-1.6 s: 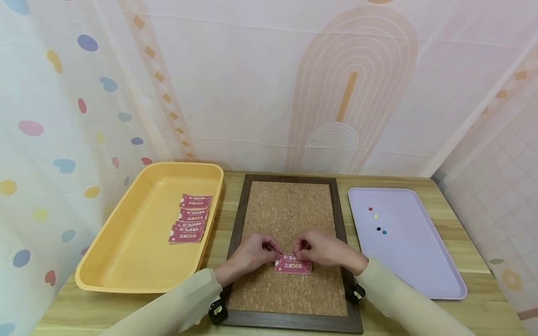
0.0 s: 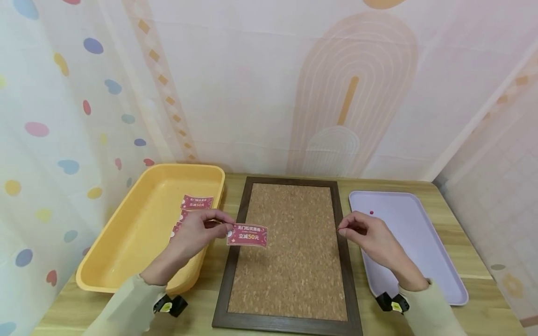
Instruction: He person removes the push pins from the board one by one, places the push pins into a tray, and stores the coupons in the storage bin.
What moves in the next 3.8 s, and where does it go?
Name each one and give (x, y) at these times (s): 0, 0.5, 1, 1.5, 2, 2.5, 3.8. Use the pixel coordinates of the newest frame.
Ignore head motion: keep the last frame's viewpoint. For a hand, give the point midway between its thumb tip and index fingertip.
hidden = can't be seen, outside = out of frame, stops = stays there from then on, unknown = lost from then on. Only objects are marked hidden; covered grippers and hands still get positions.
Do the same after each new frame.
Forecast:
pink paper coupon: (248, 235) (217, 228) (196, 228) (185, 231) (183, 235) (184, 241) (183, 245)
pink push pin: (339, 231) (359, 228) (374, 227) (388, 227) (392, 233) (396, 240) (394, 244)
left hand: (221, 224) (190, 219) (171, 220) (164, 223) (162, 227) (163, 232) (157, 228)
right hand: (326, 230) (346, 229) (361, 227) (375, 227) (379, 232) (383, 240) (384, 242)

